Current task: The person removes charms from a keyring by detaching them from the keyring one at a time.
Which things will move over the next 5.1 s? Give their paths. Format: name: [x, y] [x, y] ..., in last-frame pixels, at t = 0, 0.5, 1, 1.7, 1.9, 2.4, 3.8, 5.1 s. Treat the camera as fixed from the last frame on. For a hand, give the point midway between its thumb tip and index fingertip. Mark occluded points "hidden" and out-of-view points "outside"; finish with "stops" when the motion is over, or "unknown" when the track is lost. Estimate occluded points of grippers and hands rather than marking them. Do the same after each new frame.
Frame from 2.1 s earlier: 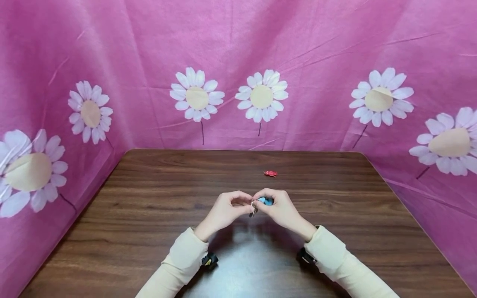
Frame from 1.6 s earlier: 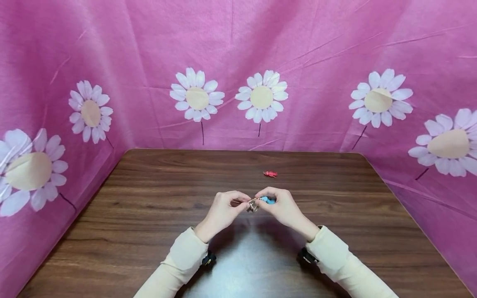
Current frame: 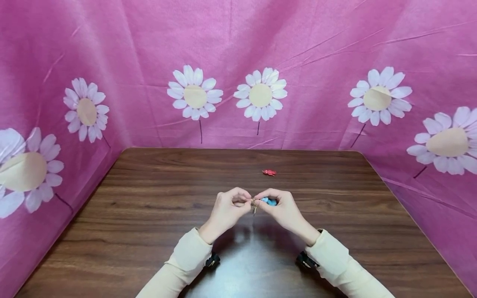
gold keyring with key: [253, 206] [251, 208] [252, 210] [246, 208] [246, 206] [244, 197] stops
left hand: [255, 204] [253, 202] [257, 203] [255, 202] [254, 200] [249, 191] [247, 189] [245, 189]
right hand: [259, 203] [256, 206] [258, 208] [254, 209] [255, 205] [255, 199] [254, 197] [254, 195]

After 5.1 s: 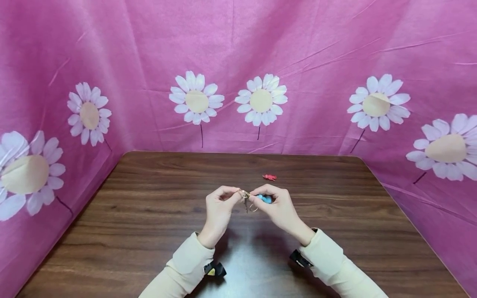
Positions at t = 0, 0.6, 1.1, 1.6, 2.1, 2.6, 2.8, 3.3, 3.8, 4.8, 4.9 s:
gold keyring with key: [245, 200] [245, 203] [248, 204] [246, 205] [246, 207] [248, 207] [246, 207] [248, 208] [224, 190] [233, 188] [235, 183]
blue charm with gold ring: [264, 199] [264, 202] [267, 205] [265, 205] [265, 206] [267, 207] [266, 207] [268, 210] [272, 210] [273, 181] [272, 177]
left hand: [246, 193] [248, 196] [251, 197] [247, 197] [247, 198] [251, 200] [252, 199] [250, 198] [227, 186] [240, 184] [240, 179]
right hand: [254, 198] [254, 202] [258, 204] [256, 205] [255, 206] [259, 207] [258, 206] [260, 209] [263, 209] [279, 183] [278, 178]

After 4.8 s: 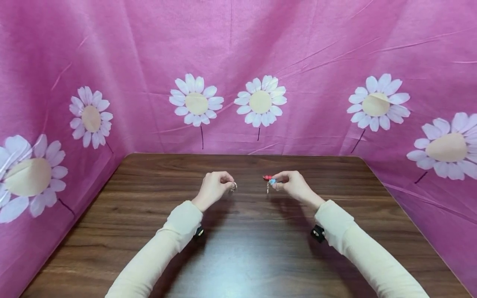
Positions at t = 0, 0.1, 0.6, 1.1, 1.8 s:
gold keyring with key: [233, 189] [235, 184] [242, 181] [229, 185] [228, 187]
left hand: [239, 185] [240, 180] [246, 176] [229, 180] [229, 182]

